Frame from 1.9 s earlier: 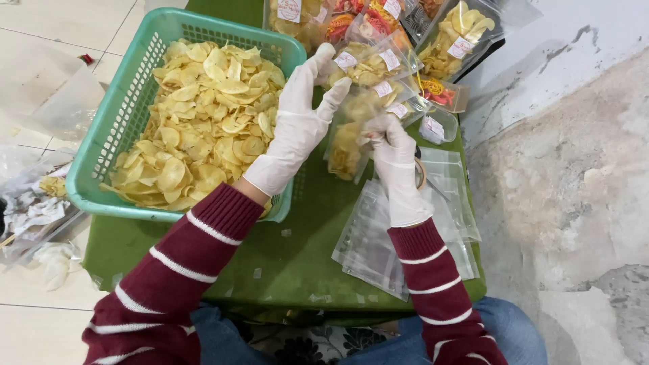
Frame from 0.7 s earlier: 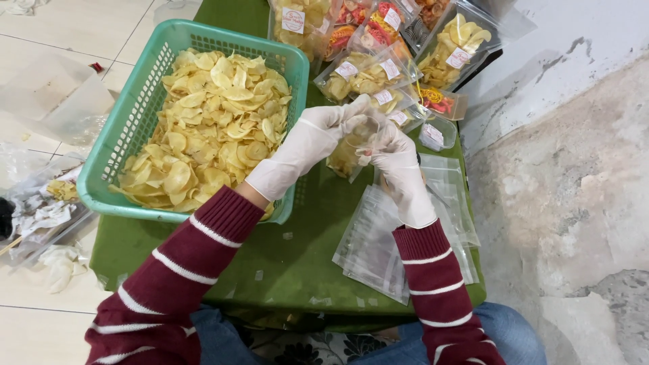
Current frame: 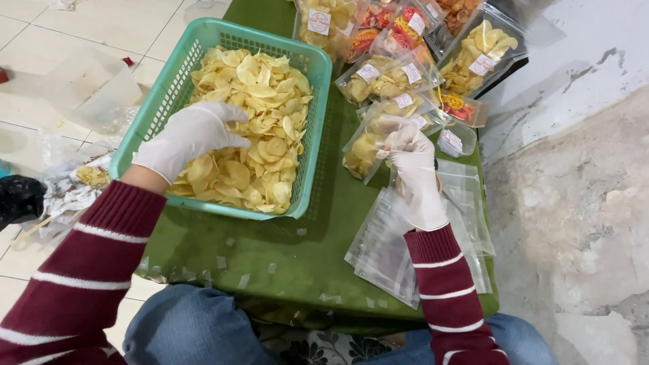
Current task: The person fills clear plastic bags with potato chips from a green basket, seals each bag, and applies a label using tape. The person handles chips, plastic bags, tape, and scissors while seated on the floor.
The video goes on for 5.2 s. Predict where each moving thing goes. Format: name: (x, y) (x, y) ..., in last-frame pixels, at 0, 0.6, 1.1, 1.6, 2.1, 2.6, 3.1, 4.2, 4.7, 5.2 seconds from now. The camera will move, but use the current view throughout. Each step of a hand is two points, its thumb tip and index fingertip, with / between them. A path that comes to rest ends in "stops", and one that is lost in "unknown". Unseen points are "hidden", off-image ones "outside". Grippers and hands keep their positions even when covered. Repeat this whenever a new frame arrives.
handful of potato chips: hidden (248, 131) (351, 94) (406, 109) hidden hidden hidden hidden hidden hidden
handful of potato chips: hidden hidden hidden hidden hidden hidden hidden hidden (230, 137) (223, 97)
left hand: (246, 145)/(245, 120) (257, 145)/(258, 130) (356, 82)/(353, 64) (388, 110)/(413, 98) (386, 110)/(386, 118) (333, 89)/(340, 74) (233, 105)/(241, 100) (227, 157)/(242, 136) (224, 151)/(240, 130) (230, 108)/(235, 95)
right hand: (365, 151)/(392, 148) (377, 149)/(396, 147) (385, 155)/(399, 152) (390, 153)/(401, 147) (393, 149)/(404, 149) (391, 151)/(406, 149) (380, 145)/(398, 146) (382, 143)/(396, 141) (385, 145)/(397, 139) (389, 147)/(405, 146)

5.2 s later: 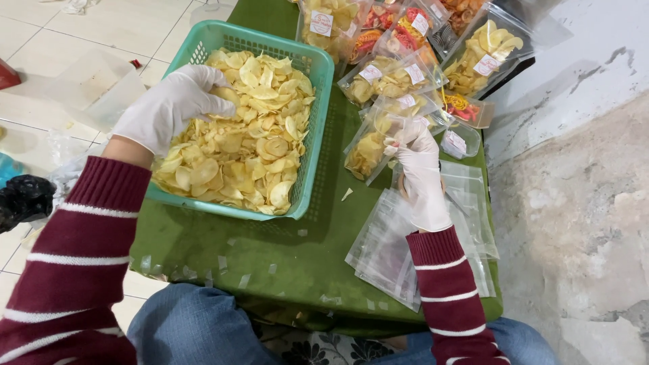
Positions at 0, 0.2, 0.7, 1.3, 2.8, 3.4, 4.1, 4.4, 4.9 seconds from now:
handful of potato chips: (223, 99) (263, 84) (411, 84) (426, 89) (395, 121) (390, 126) hidden hidden hidden
left hand: (230, 110)/(235, 98) (268, 91)/(269, 84) (423, 83)/(416, 75) (439, 88)/(428, 81) (394, 109)/(403, 102) (389, 141)/(395, 122) (369, 125)/(356, 111) (366, 126)/(375, 131) (360, 90)/(355, 88)
right hand: (390, 149)/(405, 147) (390, 147)/(404, 146) (387, 148)/(400, 133) (386, 150)/(401, 144) (377, 147)/(393, 141) (393, 133)/(403, 131) (412, 133)/(406, 129) (412, 140)/(413, 138) (407, 141)/(398, 142)

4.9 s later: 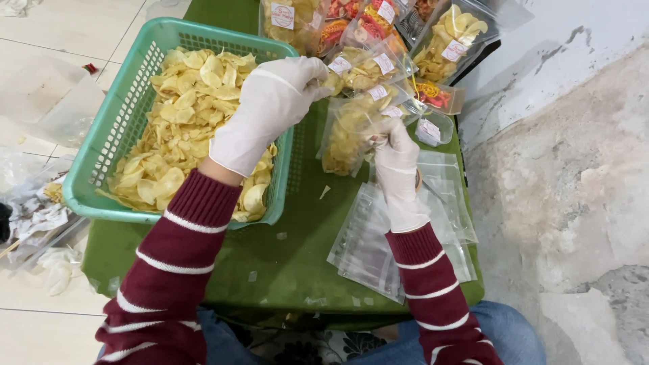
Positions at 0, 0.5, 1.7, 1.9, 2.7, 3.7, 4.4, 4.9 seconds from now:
clear plastic bag of potato chips: (350, 135) (347, 137) (354, 132) (346, 136) (340, 142) (328, 158) (327, 162) (328, 164)
left hand: (325, 85)/(319, 83) (322, 95)/(316, 96) (330, 126)/(339, 94) (330, 128)/(339, 96) (354, 140)/(355, 97) (352, 124)/(357, 116) (357, 130)/(370, 125) (364, 139)/(376, 126)
right hand: (377, 134)/(368, 137) (374, 138)/(367, 139) (382, 127)/(380, 131) (374, 129)/(373, 133) (364, 130)/(375, 125) (370, 131)/(363, 128) (356, 145)/(356, 134) (343, 164)/(349, 158)

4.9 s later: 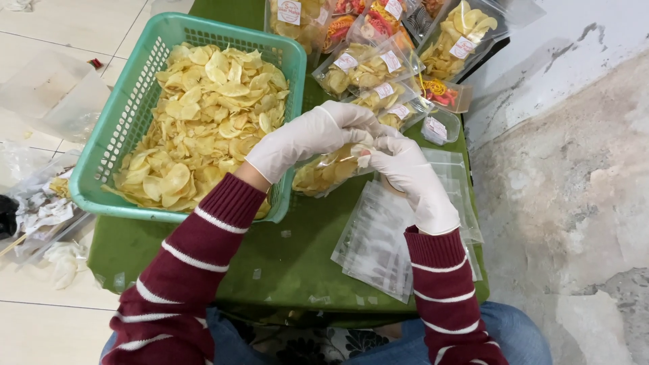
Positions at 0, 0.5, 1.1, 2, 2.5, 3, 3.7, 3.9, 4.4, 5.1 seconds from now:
clear plastic bag of potato chips: (335, 163) (347, 154) (346, 164) (352, 155) (343, 165) (351, 150) (349, 150) stops
left hand: (372, 138)/(385, 125) (354, 171)/(372, 115) (344, 187)/(369, 134) (346, 175)/(359, 125) (351, 189)/(361, 120) (361, 171)/(353, 106) (360, 170)/(350, 106) (360, 170)/(351, 106) (358, 170)/(353, 104) (364, 168)/(357, 105)
right hand: (350, 164)/(356, 157) (371, 134)/(372, 131) (377, 161)/(377, 152) (381, 132)/(384, 146) (366, 151)/(369, 151) (406, 116)/(374, 127) (407, 115)/(372, 120) (420, 119)/(367, 130) (395, 124)/(370, 113) (406, 147)/(375, 127)

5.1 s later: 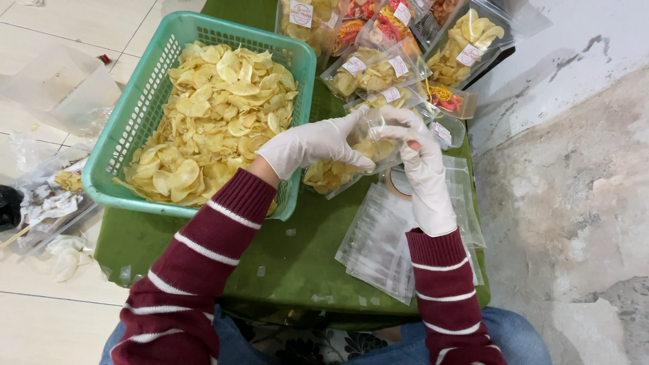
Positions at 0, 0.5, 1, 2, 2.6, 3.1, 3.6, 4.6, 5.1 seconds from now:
clear plastic bag of potato chips: (356, 155) (351, 152) (339, 164) (352, 171) (351, 171) (350, 173) (351, 171) (360, 179) (361, 167)
left hand: (372, 169)/(365, 107) (372, 163)/(364, 100) (364, 165)/(365, 112) (371, 130)/(368, 139) (375, 142)/(374, 144) (377, 135)/(376, 147) (376, 128)/(374, 144) (402, 162)/(409, 149) (380, 151)/(384, 139)
right hand: (416, 149)/(384, 128) (394, 145)/(395, 118) (364, 150)/(365, 151) (400, 131)/(375, 126) (391, 127)/(370, 124) (395, 138)/(378, 136) (392, 140)/(376, 140) (393, 160)/(392, 155) (418, 127)/(412, 113)

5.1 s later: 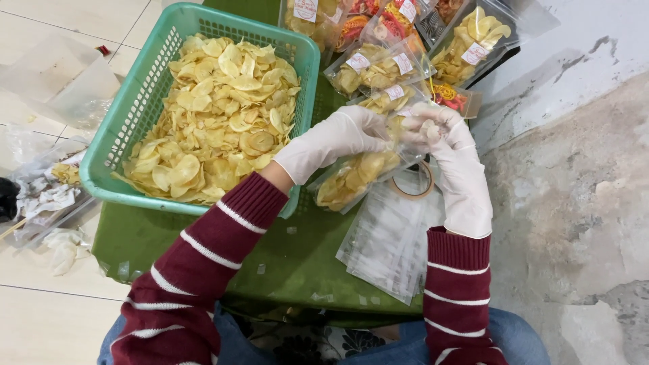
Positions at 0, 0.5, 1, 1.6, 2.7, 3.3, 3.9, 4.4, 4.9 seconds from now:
left hand: (386, 149)/(390, 137) (390, 137)/(393, 124) (402, 135)/(400, 121) (392, 136)/(393, 128) (390, 127)/(395, 125) (396, 133)/(399, 134) (399, 132)/(404, 126) (410, 135)/(417, 133) (401, 175)/(410, 137)
right hand: (426, 125)/(420, 110) (421, 121)/(409, 126) (413, 132)/(400, 133) (407, 131)/(395, 134) (387, 155)/(388, 141) (410, 141)/(388, 129) (399, 142)/(385, 135) (408, 145)/(386, 140) (384, 156)/(375, 148)

